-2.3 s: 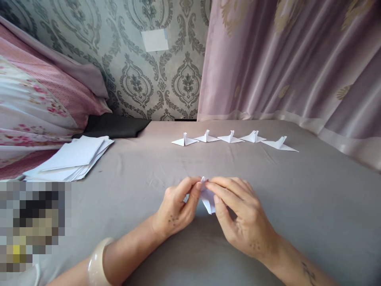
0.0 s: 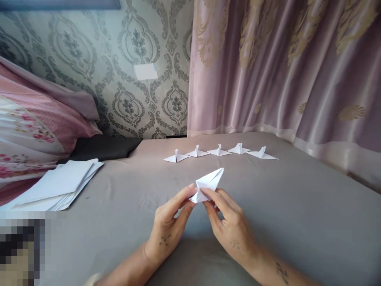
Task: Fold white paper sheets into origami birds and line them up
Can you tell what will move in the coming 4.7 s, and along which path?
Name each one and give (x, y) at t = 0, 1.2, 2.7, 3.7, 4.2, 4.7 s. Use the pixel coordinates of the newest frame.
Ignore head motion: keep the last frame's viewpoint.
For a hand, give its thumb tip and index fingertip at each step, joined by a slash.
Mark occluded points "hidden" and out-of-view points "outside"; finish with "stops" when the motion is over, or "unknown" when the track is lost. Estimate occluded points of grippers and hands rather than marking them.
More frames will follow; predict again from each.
partly folded white paper bird: (206, 186) (208, 195) (199, 205) (210, 187) (205, 197) (206, 202)
left hand: (191, 205)/(194, 188) (201, 218)/(206, 201) (200, 205)/(205, 204) (190, 187)/(191, 184) (196, 196)/(198, 196) (197, 200)/(201, 199)
right hand: (210, 203)/(201, 190) (219, 209)/(211, 210) (216, 223)/(203, 222) (226, 199)/(229, 198) (218, 210)/(217, 208) (218, 214)/(213, 212)

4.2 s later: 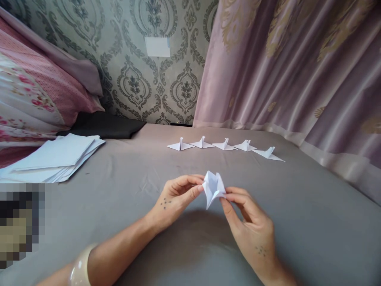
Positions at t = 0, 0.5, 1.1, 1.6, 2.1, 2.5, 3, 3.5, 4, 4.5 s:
partly folded white paper bird: (213, 188) (214, 193) (215, 197) (215, 200) (215, 200) (213, 200) (215, 202) (215, 206) (213, 212) (211, 213)
left hand: (204, 186)/(206, 187) (205, 190)/(209, 190) (209, 198)/(213, 198) (211, 198)/(212, 192) (211, 200)/(213, 199) (210, 197)/(211, 198) (211, 199)/(212, 201) (212, 202)/(215, 204) (212, 204)/(213, 206) (212, 203)/(212, 208)
right hand: (224, 202)/(224, 201) (225, 207)/(222, 205) (222, 209)/(223, 210) (221, 207)/(224, 201) (223, 210)/(225, 206) (225, 211)/(217, 200) (222, 211)/(217, 205) (222, 210)/(223, 203) (219, 209)/(219, 203) (215, 210)/(215, 208)

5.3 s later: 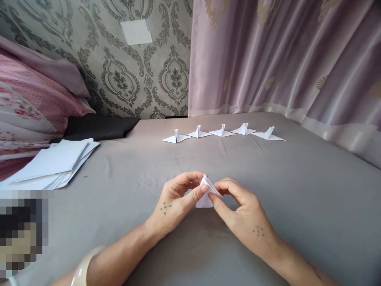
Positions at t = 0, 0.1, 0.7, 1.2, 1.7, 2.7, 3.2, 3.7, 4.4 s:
partly folded white paper bird: (206, 193) (206, 193) (203, 184) (219, 198) (208, 184) (206, 192) (207, 199) (206, 202) (207, 193)
left hand: (208, 186)/(208, 183) (209, 187)/(209, 186) (196, 173)/(195, 174) (215, 198)/(214, 196) (208, 187)/(207, 184) (212, 190)/(213, 193) (213, 197)/(214, 202) (218, 198)/(210, 201) (209, 185)/(205, 194)
right hand: (213, 195)/(213, 199) (215, 195)/(214, 194) (213, 194)/(213, 184) (220, 188)/(219, 182) (220, 192)/(217, 191) (213, 192)/(212, 197) (215, 195)/(212, 196) (213, 191)/(213, 199) (214, 183)/(209, 186)

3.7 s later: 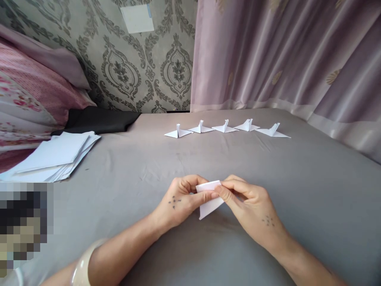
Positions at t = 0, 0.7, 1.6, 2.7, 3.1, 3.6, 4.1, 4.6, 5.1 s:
partly folded white paper bird: (209, 198) (210, 188) (201, 174) stops
left hand: (221, 195)/(212, 197) (212, 181)/(208, 190) (202, 168)/(204, 171) (192, 198)/(204, 198) (189, 175)/(199, 170) (192, 174)/(195, 170) (187, 172)/(195, 169) (193, 170)/(195, 169) (192, 168)/(195, 170)
right hand: (217, 186)/(216, 195) (217, 179)/(212, 182) (206, 167)/(207, 167) (207, 169)/(206, 169) (212, 174)/(204, 169) (209, 172)/(205, 170) (207, 174)/(205, 170) (207, 172)/(206, 170) (210, 171)/(207, 172)

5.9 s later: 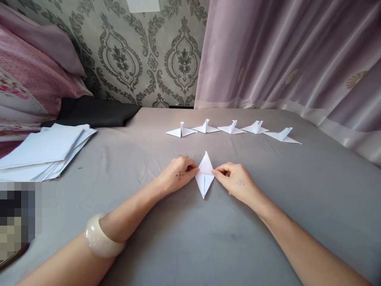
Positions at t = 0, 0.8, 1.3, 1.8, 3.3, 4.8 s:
partly folded white paper bird: (205, 176) (205, 176) (205, 174) (205, 175) (211, 169) (204, 188)
left hand: (197, 169)/(196, 174) (197, 169)/(199, 170) (194, 182)/(200, 183) (189, 176)/(198, 179) (206, 168)/(194, 142) (199, 194)/(199, 185)
right hand: (214, 171)/(213, 177) (214, 172)/(214, 174) (222, 185)/(207, 176) (228, 186)/(213, 181) (217, 177)/(215, 180) (217, 197)/(208, 186)

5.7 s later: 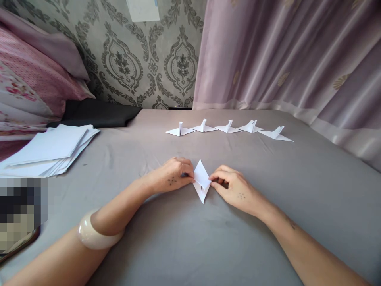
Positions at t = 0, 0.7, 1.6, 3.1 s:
right hand: (213, 183)/(209, 185) (211, 175)/(211, 181) (210, 179)/(213, 182) (210, 178)/(214, 183)

